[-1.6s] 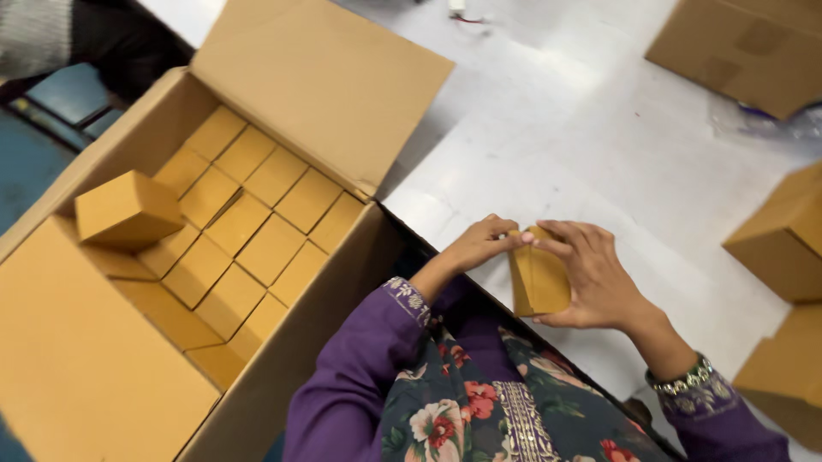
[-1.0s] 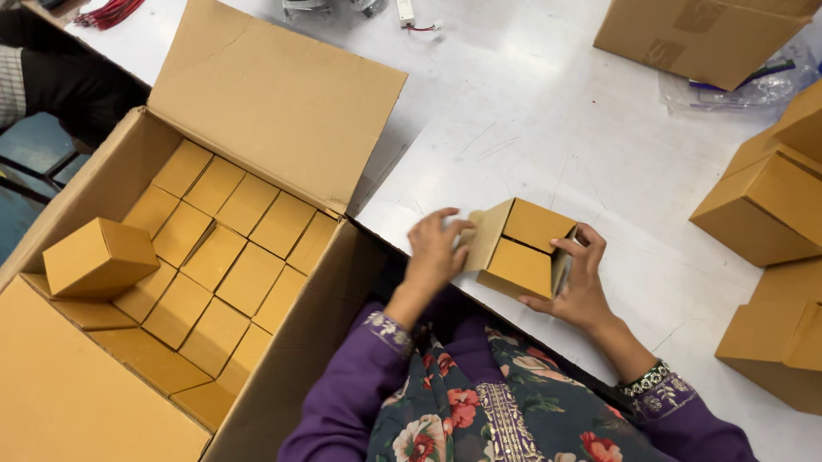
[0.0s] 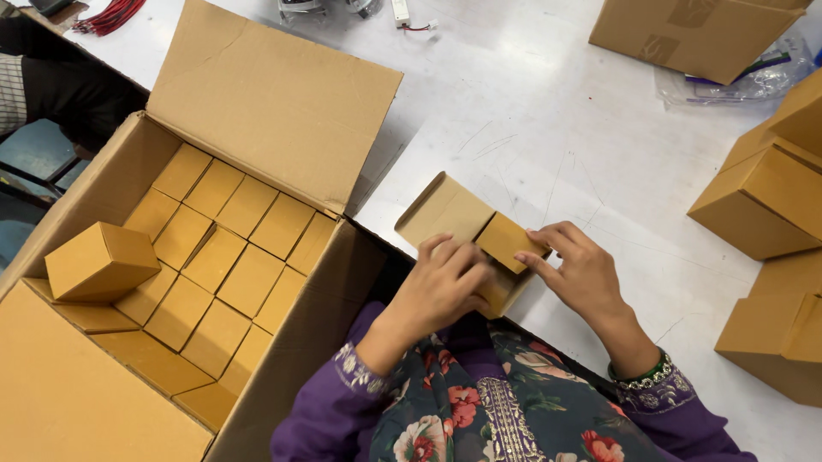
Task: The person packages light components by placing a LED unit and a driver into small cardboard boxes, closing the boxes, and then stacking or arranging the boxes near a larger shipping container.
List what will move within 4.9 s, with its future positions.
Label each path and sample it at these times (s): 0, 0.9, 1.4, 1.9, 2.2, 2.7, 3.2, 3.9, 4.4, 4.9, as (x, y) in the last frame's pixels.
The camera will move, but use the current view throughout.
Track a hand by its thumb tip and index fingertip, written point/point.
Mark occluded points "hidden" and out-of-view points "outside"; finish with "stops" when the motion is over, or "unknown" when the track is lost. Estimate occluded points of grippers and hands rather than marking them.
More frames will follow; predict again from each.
small brown cardboard box: (492, 257) (455, 235) (456, 223) (449, 200) (456, 191) (438, 180) (439, 174) (438, 176) (441, 172) (440, 170)
round LED light in plastic wrap: hidden outside outside outside outside outside outside (517, 97) (527, 117) (578, 137)
white LED driver with wires: (401, 12) (401, 12) (401, 12) (401, 12) (401, 12) outside (485, 64) (563, 208) (563, 208) (543, 228)
left hand: (482, 305)/(482, 276) (469, 279)/(418, 227) (466, 265)/(421, 216) (462, 243)/(412, 198) (465, 235)/(417, 193) (454, 219)/(408, 188) (456, 213)/(407, 181) (450, 213)/(405, 179) (453, 210)/(408, 175) (455, 209)/(408, 173)
right hand: (517, 257)/(530, 232) (514, 216)/(496, 221) (513, 214)/(499, 217) (538, 174)/(535, 165) (470, 79)/(476, 68) (444, 59)/(449, 50) (525, 132)/(523, 129) (532, 118)/(554, 68) (526, 148)/(539, 109) (570, 156)/(598, 127)

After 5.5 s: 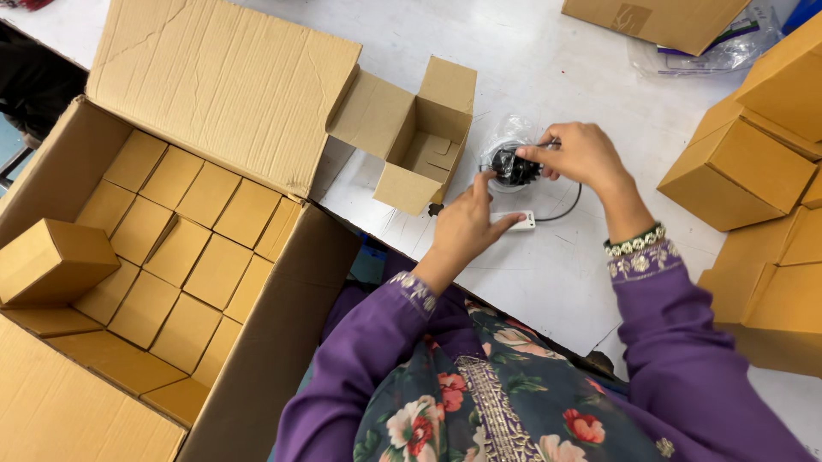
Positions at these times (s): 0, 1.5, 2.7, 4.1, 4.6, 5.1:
round LED light in plastic wrap: (511, 164) (534, 154) (435, 146) (433, 115) (446, 130) (431, 147)
white LED driver with wires: (516, 221) (516, 221) (516, 221) (522, 169) (472, 121) (455, 152)
left hand: (523, 218)/(494, 175) (411, 162)/(365, 135) (444, 193)/(392, 155) (487, 159)/(439, 111) (478, 176)/(448, 119) (454, 175)/(422, 105)
right hand: (519, 153)/(542, 158) (530, 162)/(548, 137) (445, 165)/(421, 142) (541, 192)/(526, 167) (499, 91)/(483, 98) (469, 138)/(469, 128)

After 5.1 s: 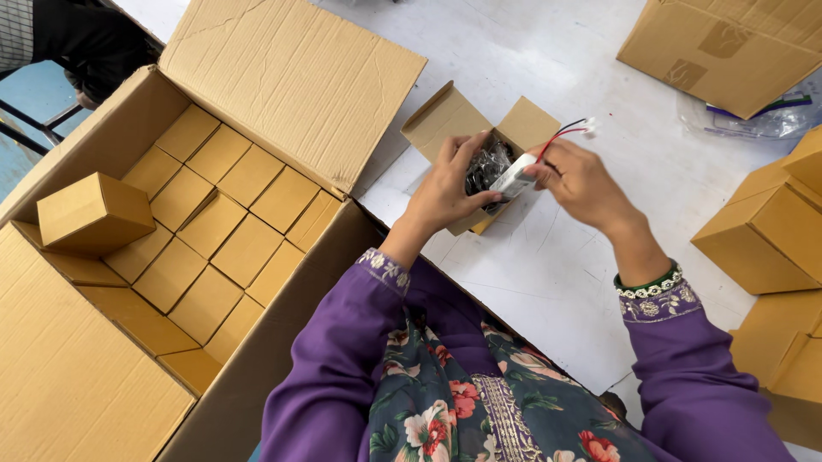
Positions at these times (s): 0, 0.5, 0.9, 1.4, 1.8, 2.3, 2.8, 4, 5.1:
round LED light in plastic wrap: (487, 168) (479, 177) (486, 159) (491, 185) (491, 185) (491, 185) (491, 185) (491, 185) (512, 175)
white LED driver with wires: (515, 177) (493, 176) (498, 174) (490, 150) (486, 156) (482, 158) (484, 158) (484, 157) hidden
left hand: (503, 200)/(487, 127) (500, 206)/(471, 154) (507, 219)/(486, 163) (492, 171)/(475, 149) (477, 157)/(469, 147) (477, 182)/(466, 155) (470, 169)/(468, 155) (471, 176)/(465, 165) (509, 184)/(508, 153)
right hand: (527, 167)/(527, 157) (501, 146)/(499, 157) (508, 152)/(521, 125) (520, 138)/(528, 144) (504, 154)/(494, 137) (496, 163)/(495, 134) (494, 161)/(501, 145) (516, 173)/(512, 159) (522, 197)/(523, 187)

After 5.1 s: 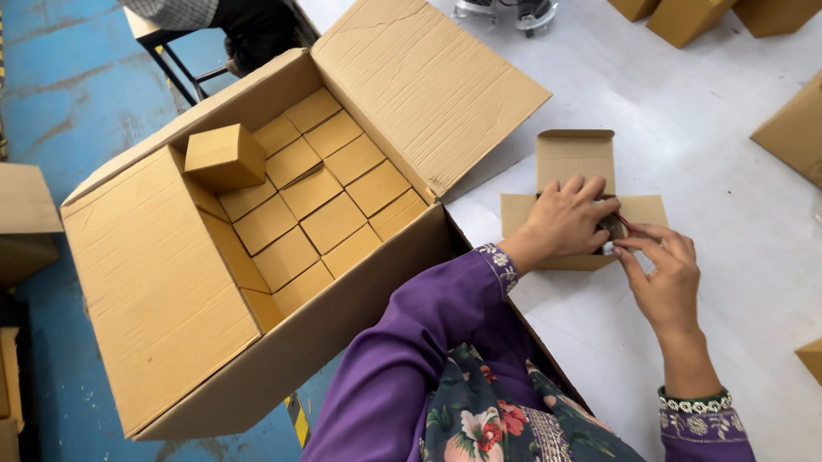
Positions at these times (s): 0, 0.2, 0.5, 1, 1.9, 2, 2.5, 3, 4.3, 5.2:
small brown cardboard box: (578, 228) (578, 225) (575, 225) (578, 227) (575, 237) (577, 243) (582, 244) (587, 242) (592, 243) outside
round LED light in plastic wrap: (609, 227) (608, 225) (599, 232) (584, 235) (566, 259) (565, 270) hidden hidden hidden hidden
left hand: (604, 234)/(612, 205) (603, 234)/(609, 209) (600, 237)/(605, 207) (577, 269)/(572, 221) (553, 218)/(546, 191) (549, 228)/(546, 201) (541, 278)/(544, 253) (536, 283)/(544, 266) (528, 271)/(531, 248) (461, 231)/(450, 205)
right hand: (616, 250)/(620, 241) (610, 255)/(614, 244) (606, 258)/(616, 244) (607, 268)/(615, 253) (592, 233)/(617, 197) (588, 241)/(609, 208) (582, 289)/(591, 264) (584, 288)/(590, 277) (529, 286)/(554, 216) (802, 351)/outside

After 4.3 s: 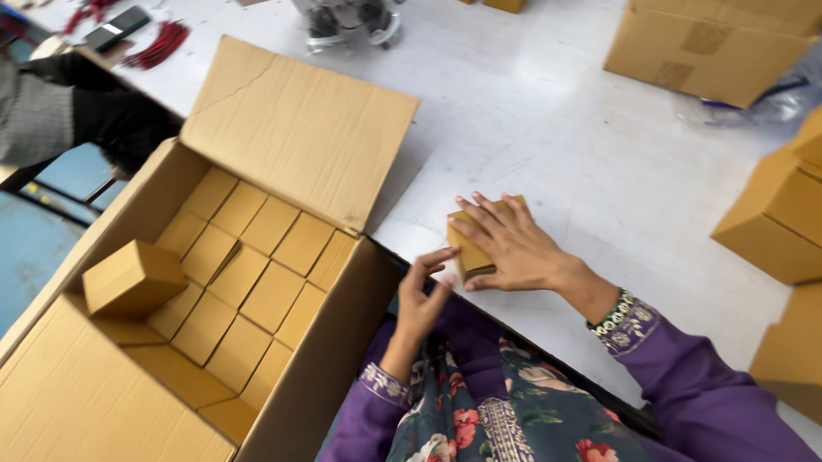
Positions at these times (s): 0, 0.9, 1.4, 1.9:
small brown cardboard box: (485, 237) (740, 184) (806, 181) (759, 209)
left hand: (456, 277)/(448, 254) (387, 260)/(365, 242) (389, 263)/(368, 242) (384, 267)/(364, 245)
right hand: (464, 289)/(453, 216) (702, 234)/(737, 145) (790, 194)/outside (511, 248)/(501, 217)

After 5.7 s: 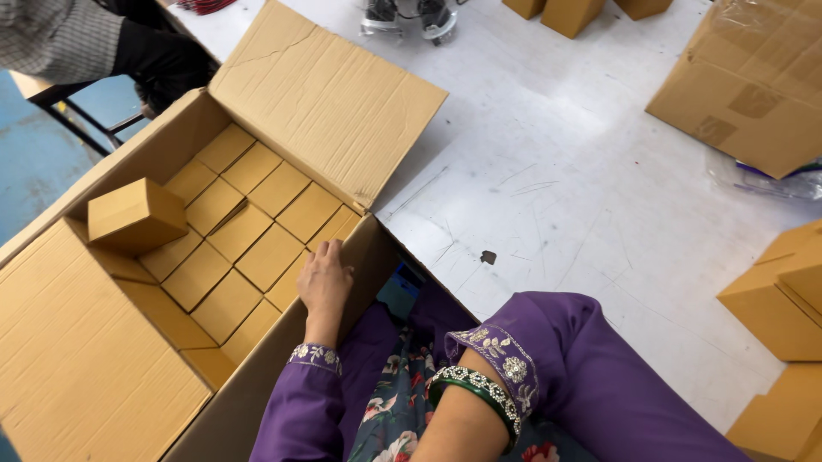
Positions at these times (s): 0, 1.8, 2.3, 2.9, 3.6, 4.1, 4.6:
small brown cardboard box: hidden hidden (602, 68) (569, 166) (636, 188) (569, 180) (590, 194)
small brown cardboard box: (570, 15) hidden (557, 109) (545, 220) (545, 220) (545, 220) (589, 232)
left hand: (352, 270)/(340, 245) (467, 236)/(462, 235) (470, 225)/(448, 186) (488, 267)/(480, 244) (556, 339)/(558, 322) (504, 272)/(507, 255) (541, 213)/(534, 192)

